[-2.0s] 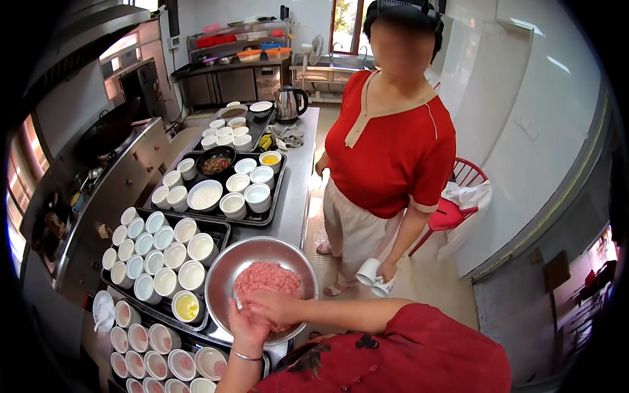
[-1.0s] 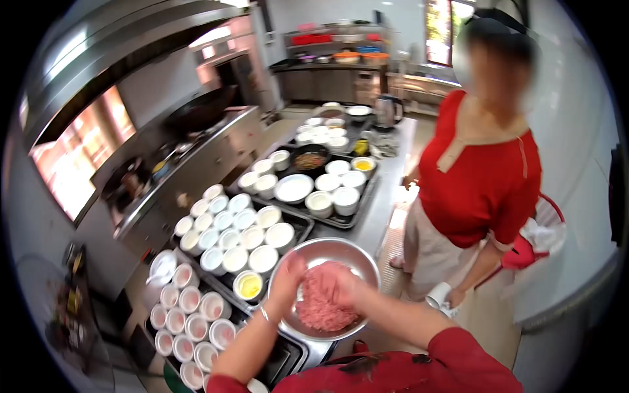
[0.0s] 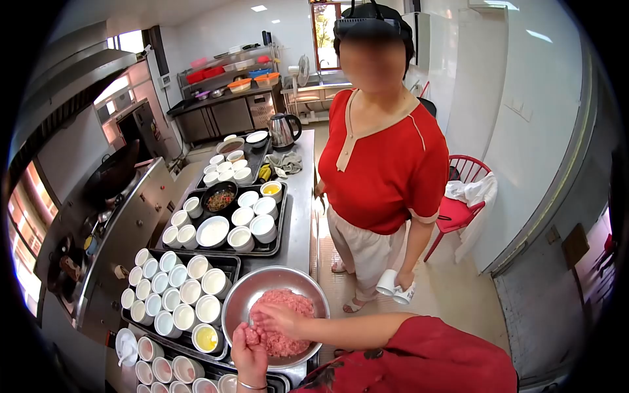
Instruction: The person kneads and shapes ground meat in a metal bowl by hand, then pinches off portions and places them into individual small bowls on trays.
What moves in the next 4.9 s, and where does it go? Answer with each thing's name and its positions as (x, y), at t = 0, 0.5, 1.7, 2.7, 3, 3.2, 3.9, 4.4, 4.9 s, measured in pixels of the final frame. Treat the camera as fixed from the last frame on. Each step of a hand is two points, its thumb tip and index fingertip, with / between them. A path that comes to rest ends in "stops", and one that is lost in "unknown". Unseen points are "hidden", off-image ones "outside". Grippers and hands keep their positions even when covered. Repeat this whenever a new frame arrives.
mound of pink ground meat: (284, 319) (284, 319) (283, 316) (282, 314) (281, 317) (281, 323) (288, 331) stops
small ball of ground meat: (252, 337) hidden (265, 340) (269, 331) (260, 335) (265, 343) (215, 330) (220, 328) hidden
left hand: (241, 332)/(250, 327) (246, 332)/(258, 326) (246, 333)/(260, 326) (247, 328)/(265, 323) (237, 331)/(254, 324) (242, 329)/(259, 325) (201, 320)/(206, 315) (207, 317)/(212, 318) (193, 311)/(195, 309)
right hand: (259, 312)/(252, 317) (252, 338)/(251, 333) (263, 316)/(259, 317) (270, 309)/(260, 319) (266, 318)/(261, 328) (256, 303)/(250, 305) (183, 305)/(186, 307) (212, 298)/(211, 299) (206, 292)/(198, 285)

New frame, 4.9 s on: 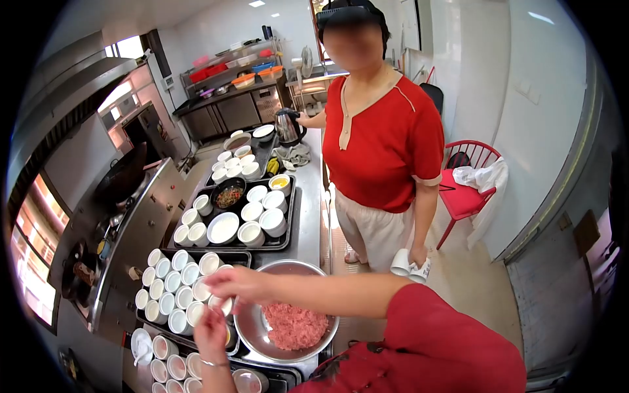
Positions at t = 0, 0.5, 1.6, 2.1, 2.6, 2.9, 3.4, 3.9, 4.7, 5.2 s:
mound of pink ground meat: (295, 322) (292, 314) (292, 313) (293, 310) (293, 310) (294, 306) stops
small ball of ground meat: hidden hidden (272, 336) (272, 338) (284, 325) (279, 334) (282, 324) (274, 332) stops
left hand: (204, 308)/(206, 306) (259, 322)/(255, 308) (252, 327)/(269, 325) (257, 332)/(265, 329) (268, 322)/(278, 315) (255, 326)/(272, 321) (251, 319)/(270, 311) (250, 327)/(269, 319) (254, 330)/(270, 327) (251, 328)/(273, 319)
right hand: (214, 289)/(206, 282) (271, 310)/(268, 320) (270, 317)/(267, 323) (273, 180)/(277, 166) (275, 314)/(273, 321) (270, 316)/(270, 321) (279, 311)/(273, 323) (271, 314)/(266, 315) (275, 323)/(269, 326) (278, 310)/(269, 320)

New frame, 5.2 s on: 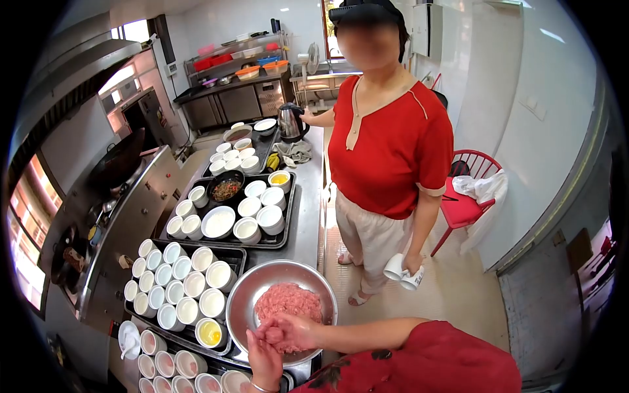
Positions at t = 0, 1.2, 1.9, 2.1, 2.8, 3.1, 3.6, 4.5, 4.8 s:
mound of pink ground meat: (289, 309) (286, 316) (271, 337) (273, 335) (285, 323) (284, 323) (271, 327) stops
small ball of ground meat: (273, 335) (262, 350) outside outside outside stops
small ball of ground meat: hidden hidden hidden hidden hidden hidden (254, 333) (272, 337) (268, 335)
left hand: (246, 331)/(269, 323) (247, 344)/(252, 342) outside outside (244, 352)/(247, 345) (248, 354)/(249, 347) (235, 334)/(247, 327) (258, 333)/(264, 324) (255, 336)/(260, 327)
right hand: (274, 314)/(265, 324) (276, 317)/(270, 313) (266, 317)/(261, 315) (268, 319)/(263, 317) (258, 309)/(261, 299) (256, 318)/(258, 311) (254, 339)/(247, 332) (277, 346)/(259, 332) (272, 343)/(258, 334)

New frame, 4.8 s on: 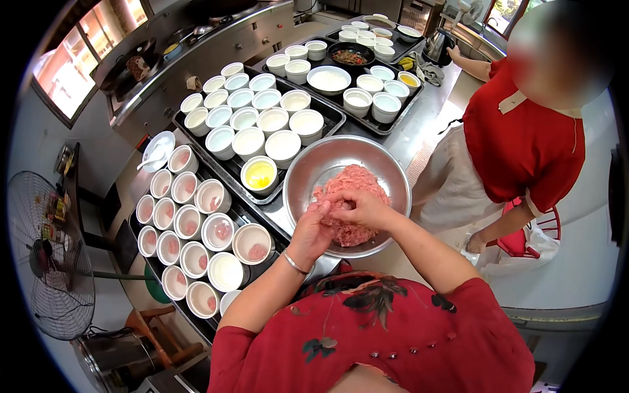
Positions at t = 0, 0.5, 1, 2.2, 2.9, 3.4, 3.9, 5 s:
small ball of ground meat: (338, 207) (335, 209) (324, 202) (312, 201) (331, 201) (333, 199) (335, 196) (338, 211)
left hand: (324, 201)/(334, 195) (329, 204)/(338, 196) (325, 203)/(330, 194) (318, 198)/(327, 193) (325, 190)/(342, 185) (301, 183)/(335, 184) (331, 190)/(337, 184) (311, 194)/(341, 193)
right hand: (337, 218)/(328, 201) (332, 215)/(326, 204) (348, 185)/(343, 182) (353, 194)/(348, 190) (353, 179)/(342, 186) (329, 208)/(323, 197) (342, 182)/(340, 168) (341, 192)/(332, 199)

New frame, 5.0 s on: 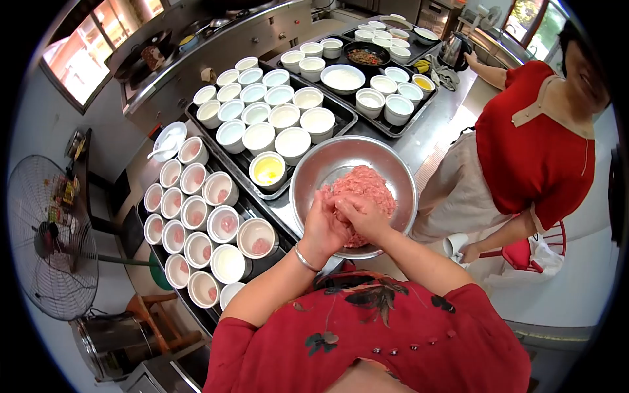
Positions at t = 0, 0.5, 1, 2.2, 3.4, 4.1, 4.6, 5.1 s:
mound of pink ground meat: (361, 196) (361, 196) (343, 214) (354, 209) stops
small ball of ground meat: (340, 213) (317, 227) hidden (238, 304) stops
small ball of ground meat: hidden hidden hidden hidden (349, 206) (362, 199) (371, 194) (380, 192)
left hand: (316, 193)/(346, 194) (295, 214)/(317, 207) (241, 306)/(239, 301) (331, 241)/(332, 232) (337, 184)/(349, 189) (380, 194)/(385, 179) (351, 176)/(368, 174) (362, 175)/(380, 173)
right hand: (345, 194)/(336, 199) (322, 211)/(309, 209) (350, 208)/(344, 197) (354, 205)/(353, 196) (382, 194)/(367, 184) (379, 177)/(360, 176) (388, 172)/(373, 166) (380, 189)/(372, 175)

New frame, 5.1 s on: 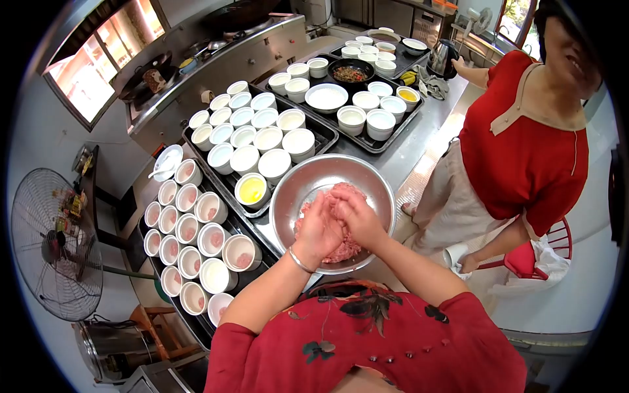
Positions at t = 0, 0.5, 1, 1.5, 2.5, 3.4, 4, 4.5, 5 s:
small ball of ground meat: (336, 209) (344, 208) (344, 221) (290, 245) (218, 272) stops
small ball of ground meat: hidden hidden hidden hidden hidden (321, 235) (308, 236) (315, 222) (339, 223)
left hand: (324, 193)/(343, 190) (327, 192)/(336, 189) (322, 203)/(343, 200) (283, 216)/(315, 210) (245, 259)/(244, 252) (306, 216)/(324, 212) (300, 225)/(305, 221) (301, 212)/(319, 212) (310, 205)/(336, 203)
right hand: (343, 206)/(335, 192) (354, 191)/(342, 196) (354, 195)/(340, 200) (328, 207)/(312, 208) (315, 220)/(317, 204) (320, 241)/(312, 227) (325, 217)/(322, 212) (324, 209)/(315, 215) (344, 199)/(333, 204)

